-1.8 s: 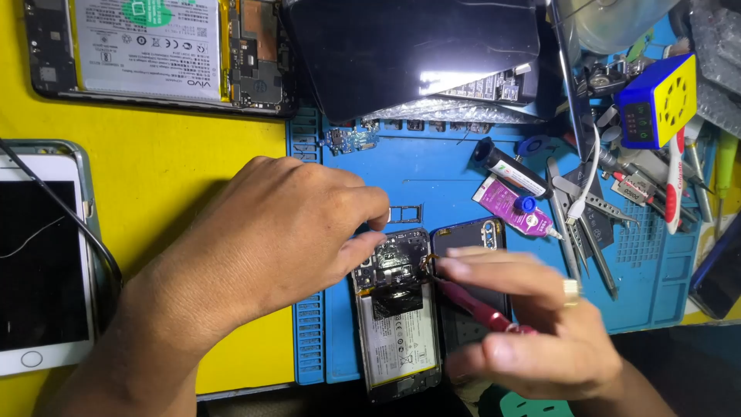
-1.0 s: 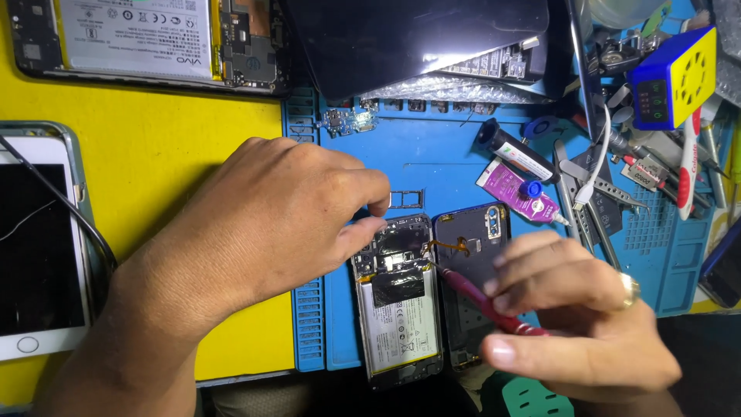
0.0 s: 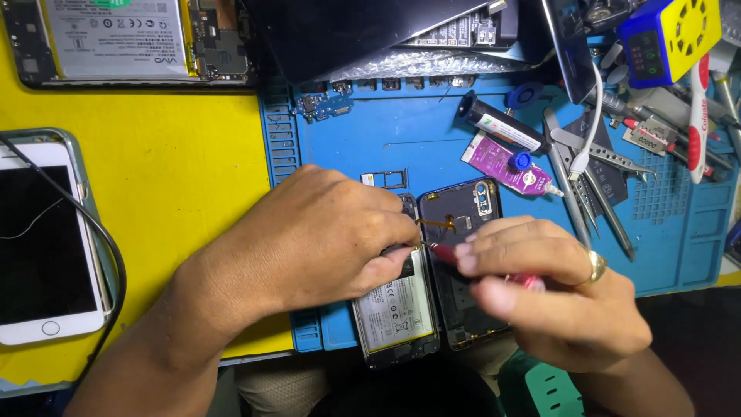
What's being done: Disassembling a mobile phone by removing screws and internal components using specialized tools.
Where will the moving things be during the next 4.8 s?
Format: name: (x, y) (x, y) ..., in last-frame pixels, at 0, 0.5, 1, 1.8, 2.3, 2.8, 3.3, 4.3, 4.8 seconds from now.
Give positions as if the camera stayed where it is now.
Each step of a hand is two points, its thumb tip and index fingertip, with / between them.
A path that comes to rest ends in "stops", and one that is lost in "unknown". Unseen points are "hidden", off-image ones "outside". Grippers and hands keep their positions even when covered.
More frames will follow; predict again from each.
red precision screwdriver: (477, 264) (491, 280) (616, 238) (611, 243) (611, 245) (608, 247) (608, 246) (612, 245) (615, 245)
left hand: (405, 254)/(387, 249) (431, 255)/(409, 256) (419, 238)/(400, 256) (415, 256)/(419, 274) (423, 253)/(420, 276) (407, 248)/(408, 265) (420, 252)/(419, 263) (452, 260)/(443, 278) (454, 247)/(484, 243)
right hand: (486, 293)/(481, 287) (526, 288)/(560, 290) (634, 245)/(739, 213) (624, 251)/(725, 219) (625, 250)/(724, 222) (624, 252)/(720, 227) (623, 251)/(720, 226) (624, 248)/(720, 225) (628, 248)/(723, 227)

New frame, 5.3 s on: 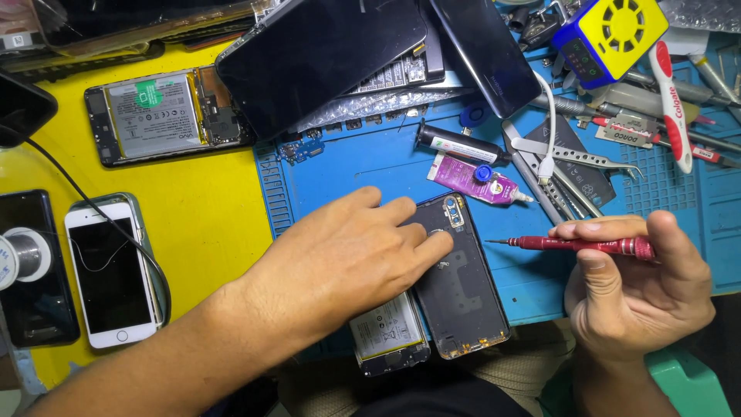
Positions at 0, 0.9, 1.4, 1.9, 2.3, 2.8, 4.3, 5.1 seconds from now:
red precision screwdriver: (573, 244) (572, 243) (575, 242) (388, 275) (351, 280) (324, 274) (325, 269) (388, 233)
left hand: (405, 254)/(420, 255) (413, 251)/(474, 221) (373, 222)/(427, 201) (315, 253)/(311, 238) (315, 249)/(312, 239) (303, 242)/(315, 234) (305, 246)/(308, 238) (366, 240)/(358, 241)
right hand: (592, 245)/(667, 214) (591, 244)/(668, 213) (595, 244)/(677, 214) (399, 283)/(397, 253) (356, 301)/(344, 281) (353, 278)/(309, 253) (347, 304)/(305, 253) (415, 242)/(405, 193)

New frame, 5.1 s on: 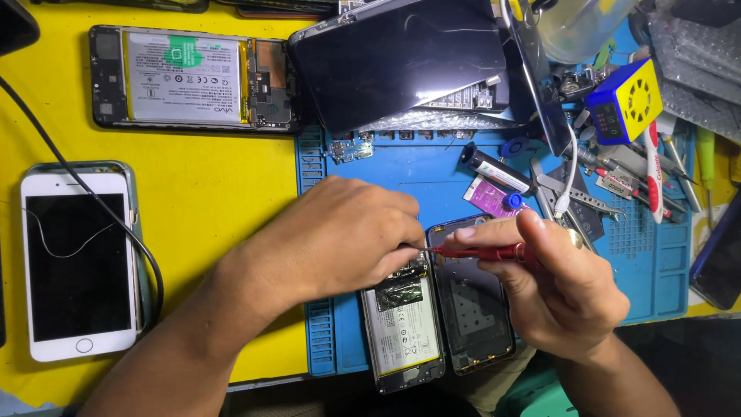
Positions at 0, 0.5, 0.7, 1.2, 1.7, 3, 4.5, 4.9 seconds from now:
red precision screwdriver: (480, 253) (473, 237) (458, 243) (447, 245) (443, 241) (453, 236) (431, 241) (454, 223)
left hand: (418, 255)/(403, 255) (398, 238)/(393, 241) (400, 241)/(397, 236) (392, 239)/(394, 236) (386, 239)/(384, 234) (405, 247)/(416, 239) (384, 232)/(395, 224) (427, 291)/(428, 301)
right hand: (493, 263)/(529, 217) (468, 246)/(496, 209) (476, 245)/(473, 223) (451, 271)/(447, 254) (444, 279)/(440, 256) (479, 247)/(465, 204) (426, 298)/(433, 230) (449, 232)/(462, 187)

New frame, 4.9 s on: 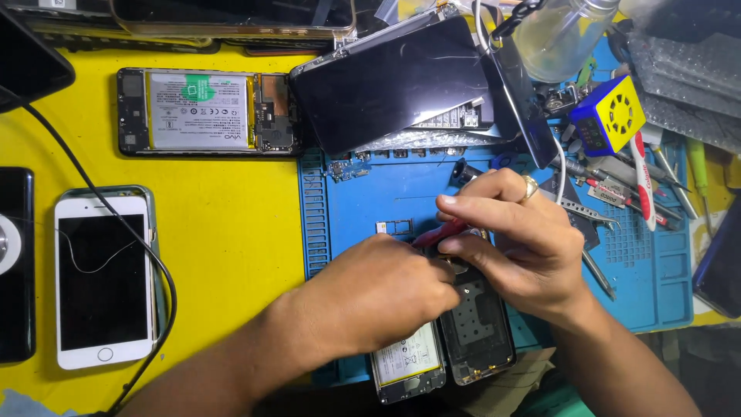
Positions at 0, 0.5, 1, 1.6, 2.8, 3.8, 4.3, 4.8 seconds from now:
red precision screwdriver: (442, 233) (430, 247) (412, 253) (416, 251) (394, 254) (393, 250) (388, 255) (362, 258)
left hand: (424, 299)/(425, 309) (351, 261)/(358, 258) (344, 258)/(354, 256) (343, 255)/(354, 256) (338, 257)/(358, 257) (331, 253)/(349, 265) (334, 253)/(358, 254) (333, 253)/(362, 252)
right hand: (439, 241)/(447, 199) (439, 257)/(425, 253) (440, 259)/(428, 242) (420, 279)/(423, 235) (420, 260)/(390, 219) (396, 285)/(393, 211) (409, 265)/(400, 214) (375, 267)/(366, 229)

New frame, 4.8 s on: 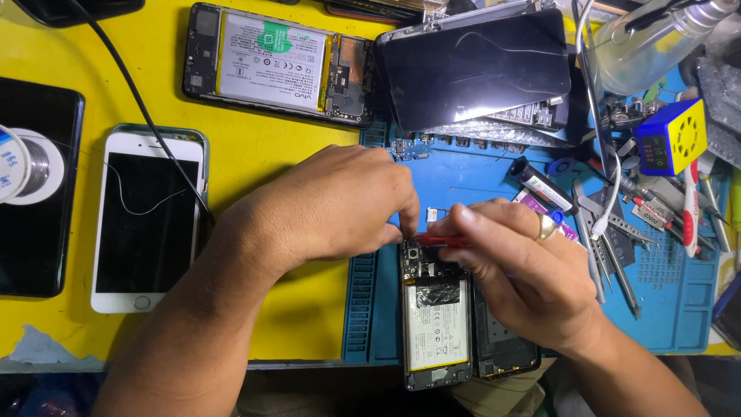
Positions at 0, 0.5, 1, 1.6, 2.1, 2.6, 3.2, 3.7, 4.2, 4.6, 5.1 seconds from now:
red precision screwdriver: (446, 241) (437, 239) (424, 249) (420, 258) (430, 249) (459, 281) (448, 306) (420, 300) (422, 292) (415, 310) (438, 312)
left hand: (390, 233)/(417, 237) (406, 231)/(377, 231) (396, 227)/(389, 226) (384, 234)/(400, 242) (383, 228)/(410, 234) (392, 245)/(406, 241) (391, 241)/(408, 239) (390, 248)/(406, 240) (387, 241)/(402, 241) (386, 243)/(398, 244) (394, 250)/(408, 240)
right hand: (453, 253)/(461, 211) (442, 263)/(424, 247) (437, 280)/(432, 226) (441, 267)/(428, 254) (462, 265)/(446, 252) (480, 285)/(480, 251) (438, 329)/(428, 320) (446, 327)/(428, 307) (441, 344)/(428, 284) (459, 319)/(427, 292) (460, 319)/(443, 291)

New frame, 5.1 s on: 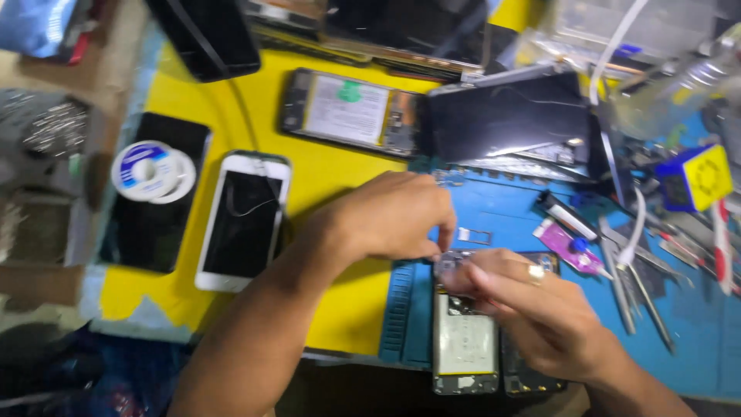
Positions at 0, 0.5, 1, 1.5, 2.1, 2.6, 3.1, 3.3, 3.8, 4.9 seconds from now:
red precision screwdriver: (469, 292) (477, 281) (548, 299) (638, 239) (492, 284) (484, 279) (494, 278) (496, 280) (504, 279) hidden
left hand: (432, 257)/(445, 250) (435, 279)/(441, 277) (481, 305)/(482, 293) (540, 331)/(551, 316) (460, 330)/(472, 272) (466, 326)/(473, 277) (458, 298)/(473, 268) (458, 299)/(474, 264) (460, 292)/(470, 269) (465, 289)/(478, 278)
right hand: (487, 303)/(473, 271) (507, 289)/(484, 265) (567, 312)/(584, 280) (635, 285)/(610, 234) (495, 303)/(512, 306) (485, 301)/(494, 292) (489, 296)/(498, 292) (491, 300)/(487, 288) (499, 291)/(513, 291) (532, 256)/(501, 241)

